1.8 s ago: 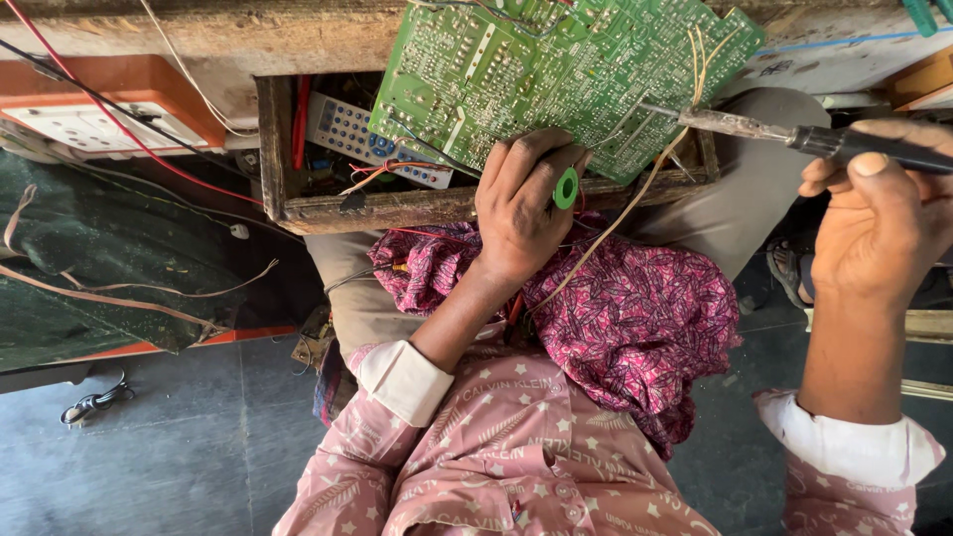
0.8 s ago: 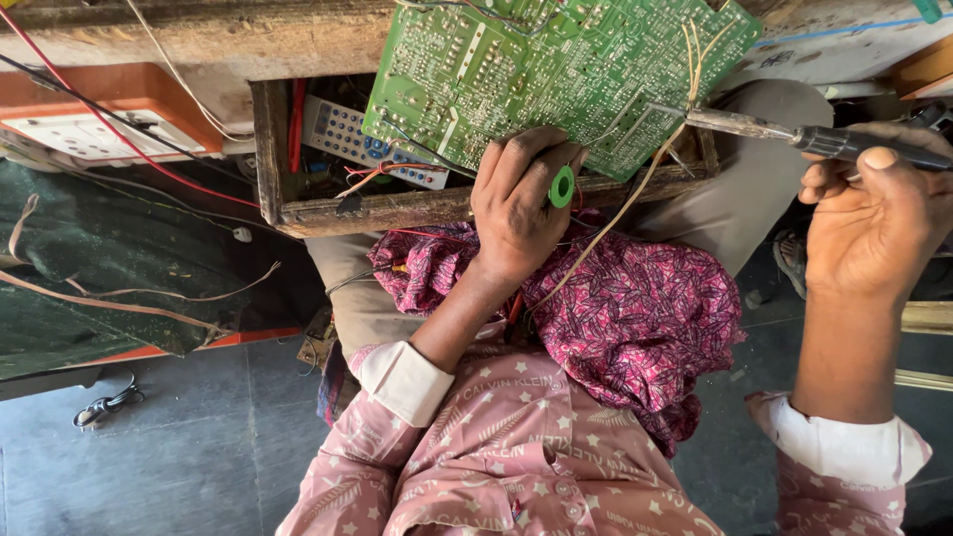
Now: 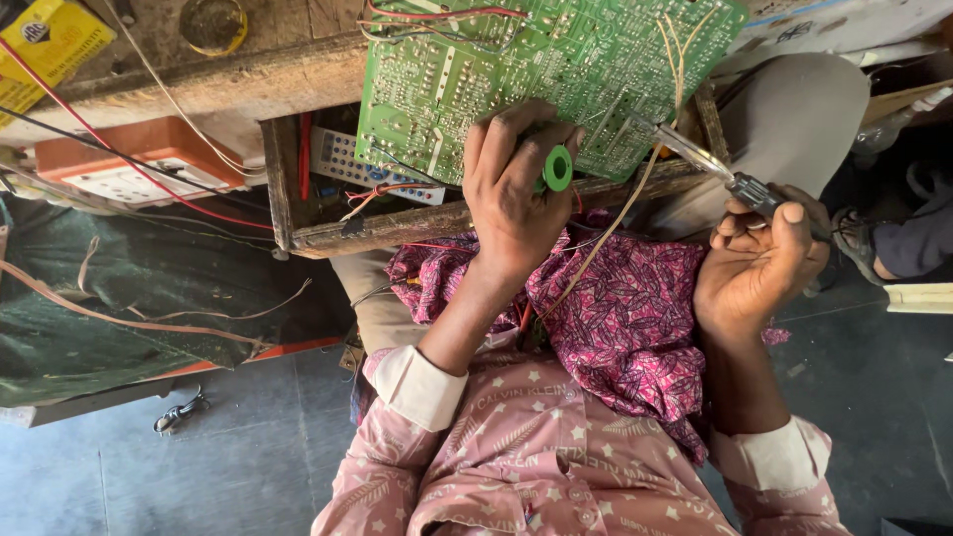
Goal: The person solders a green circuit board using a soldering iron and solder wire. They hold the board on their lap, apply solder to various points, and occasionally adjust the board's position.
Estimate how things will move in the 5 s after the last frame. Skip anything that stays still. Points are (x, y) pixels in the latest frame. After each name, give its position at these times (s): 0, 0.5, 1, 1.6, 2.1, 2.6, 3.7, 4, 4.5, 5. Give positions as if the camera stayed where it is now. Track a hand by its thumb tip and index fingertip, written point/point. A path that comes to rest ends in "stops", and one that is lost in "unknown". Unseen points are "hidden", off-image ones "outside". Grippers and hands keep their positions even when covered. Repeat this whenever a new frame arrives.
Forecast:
soldering iron with black handle: (740, 185) (732, 180) (732, 178) (733, 179) (733, 179) (732, 180) (731, 178) (715, 195) (708, 201) (732, 199)
right hand: (798, 211)/(773, 201) (791, 206)/(762, 198) (791, 201)/(764, 193) (790, 201)/(765, 193) (792, 203)/(765, 195) (789, 203)/(764, 196) (786, 206)/(764, 195) (759, 234)/(744, 207) (743, 235)/(741, 210) (788, 236)/(766, 214)

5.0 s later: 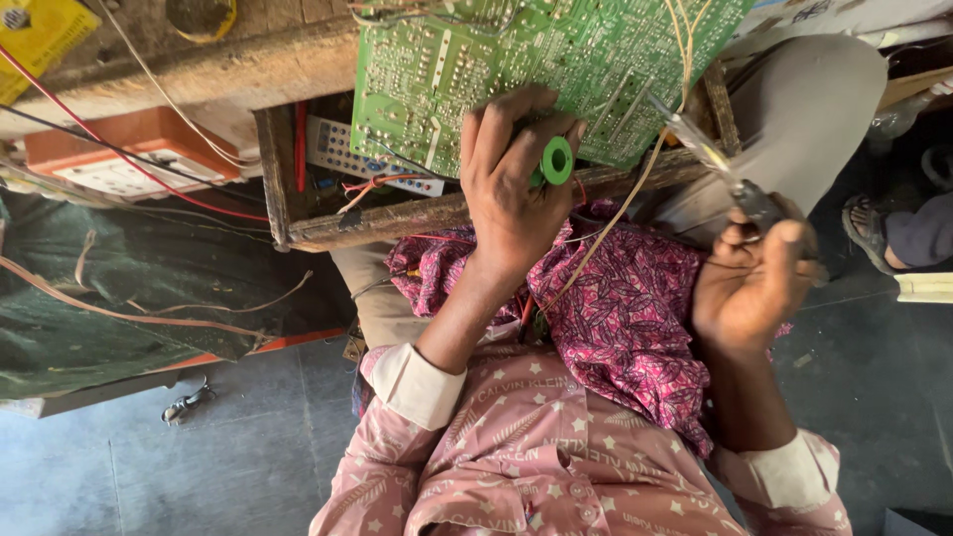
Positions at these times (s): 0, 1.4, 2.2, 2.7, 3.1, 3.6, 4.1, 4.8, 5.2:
soldering iron with black handle: (742, 191) outside (917, 8) (908, 13) (901, 20) (860, 148) (737, 177) (732, 172) (731, 172)
right hand: (800, 229)/(777, 206) (927, 15)/outside outside/(947, 23) outside/(945, 28) (952, 43)/(944, 28) (916, 193)/(874, 189) (792, 205)/(779, 190) (782, 199)/(765, 185) (783, 198)/(766, 183)

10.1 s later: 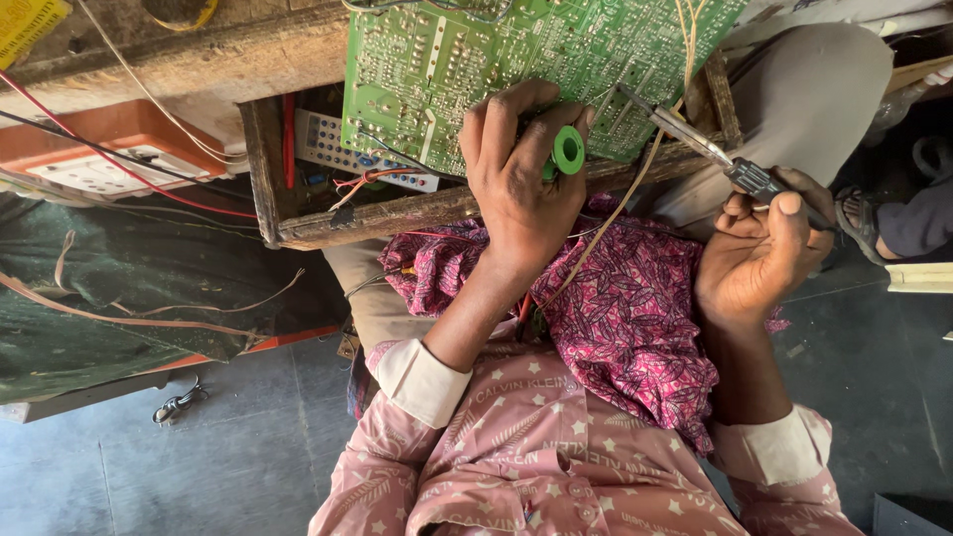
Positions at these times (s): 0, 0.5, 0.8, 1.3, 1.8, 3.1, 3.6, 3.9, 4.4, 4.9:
soldering iron with black handle: (739, 171) (739, 172) (736, 173) (737, 173) (740, 174) (736, 175) (796, 168) (939, 46) outside outside
right hand: (792, 198)/(781, 184) (795, 199)/(786, 185) (789, 200)/(783, 186) (792, 197)/(784, 184) (796, 200)/(786, 187) (794, 200)/(777, 187) (864, 199)/(838, 190) outside outside outside

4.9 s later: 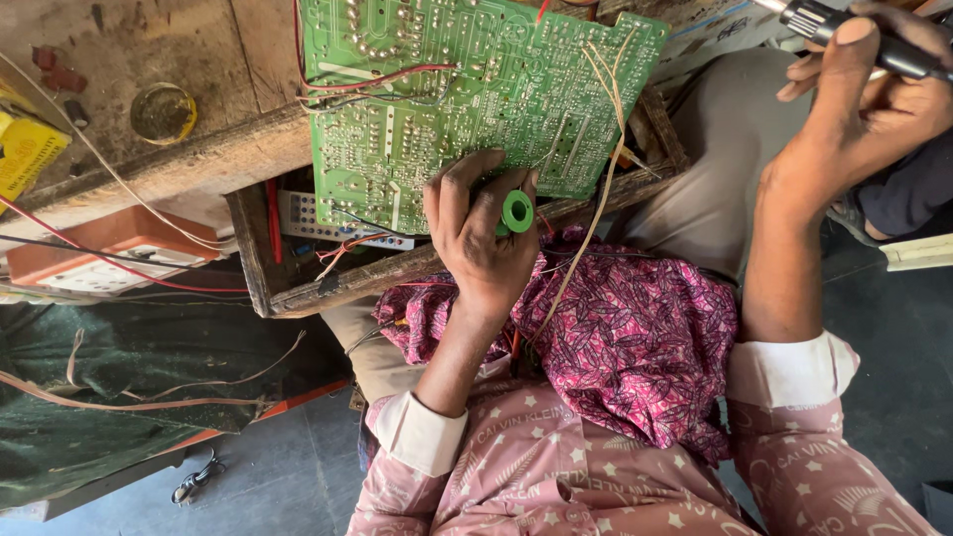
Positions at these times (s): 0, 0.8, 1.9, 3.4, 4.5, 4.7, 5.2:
soldering iron with black handle: (804, 16) (799, 22) (817, 154) (697, 205) stops
right hand: (855, 28)/(855, 21) (849, 37)/(850, 24) (873, 191)/(837, 187) (749, 224)/(743, 211) (752, 223)/(739, 210) stops

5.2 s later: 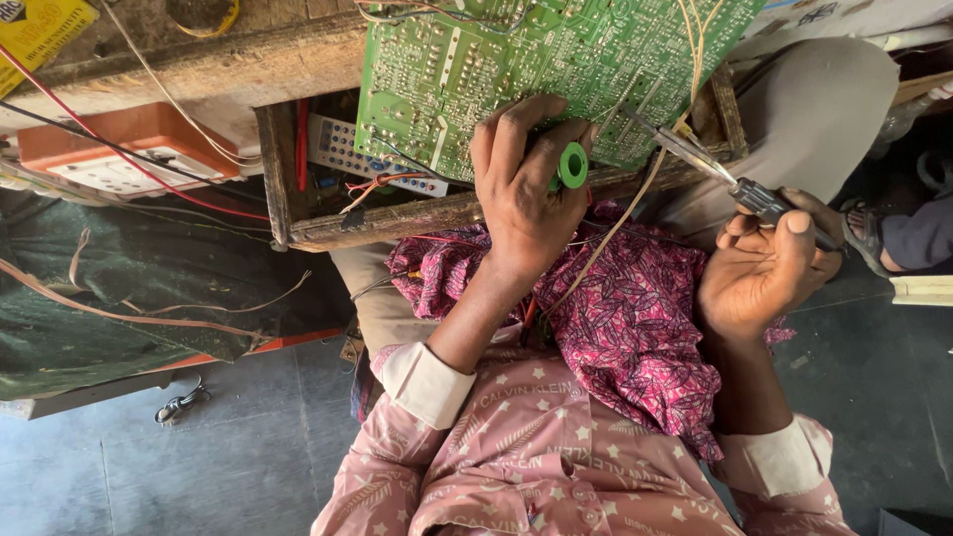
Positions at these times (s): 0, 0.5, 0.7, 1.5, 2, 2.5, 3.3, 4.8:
right hand: (805, 220)/(790, 205) (801, 216)/(784, 203) (801, 217)/(782, 206) (792, 218)/(789, 204) (758, 233)/(767, 212) (763, 234)/(766, 214) (775, 231)/(758, 213) (775, 235)/(760, 215)

